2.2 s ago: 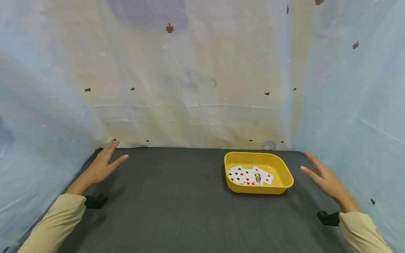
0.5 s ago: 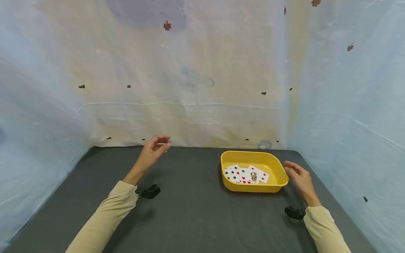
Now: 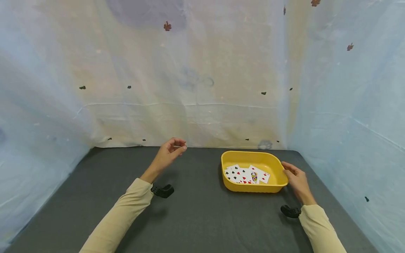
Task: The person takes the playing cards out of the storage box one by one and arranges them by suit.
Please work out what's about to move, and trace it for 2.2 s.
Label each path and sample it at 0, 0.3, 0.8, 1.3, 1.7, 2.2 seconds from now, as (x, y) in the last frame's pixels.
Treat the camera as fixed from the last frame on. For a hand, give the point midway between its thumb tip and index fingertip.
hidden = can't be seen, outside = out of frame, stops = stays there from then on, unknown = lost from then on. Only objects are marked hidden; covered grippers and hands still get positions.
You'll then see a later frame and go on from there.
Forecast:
left hand: (182, 146) (195, 147) (211, 151) (227, 156) (237, 161) (240, 169)

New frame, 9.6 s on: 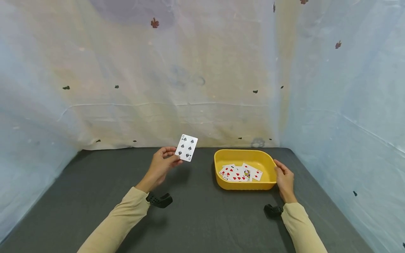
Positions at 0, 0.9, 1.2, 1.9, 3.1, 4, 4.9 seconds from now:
six of spades playing card: (186, 148) (153, 152) (144, 154) (124, 163) (121, 174) (121, 177) (122, 178)
left hand: (175, 154) (142, 159) (133, 163) (113, 172) (106, 182) (107, 184) (122, 170)

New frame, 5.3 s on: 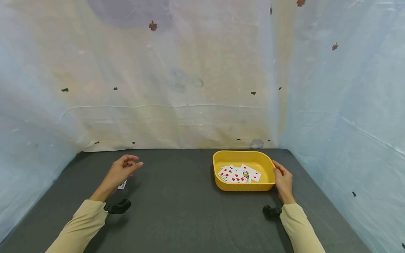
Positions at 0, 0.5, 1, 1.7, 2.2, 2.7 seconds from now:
left hand: (137, 161) (160, 155) (186, 151) (211, 151) (224, 154) (233, 161)

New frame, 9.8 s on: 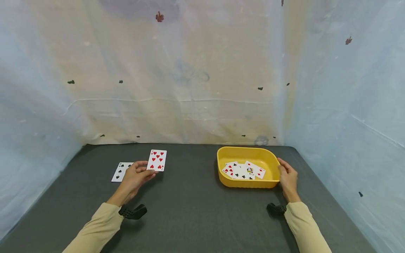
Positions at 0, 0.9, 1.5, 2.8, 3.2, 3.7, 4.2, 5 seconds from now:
seven of hearts playing card: (157, 160) (147, 168) stops
left hand: (148, 168) (139, 175) (136, 177) (136, 179) (148, 171) (171, 161) (191, 155) (224, 151)

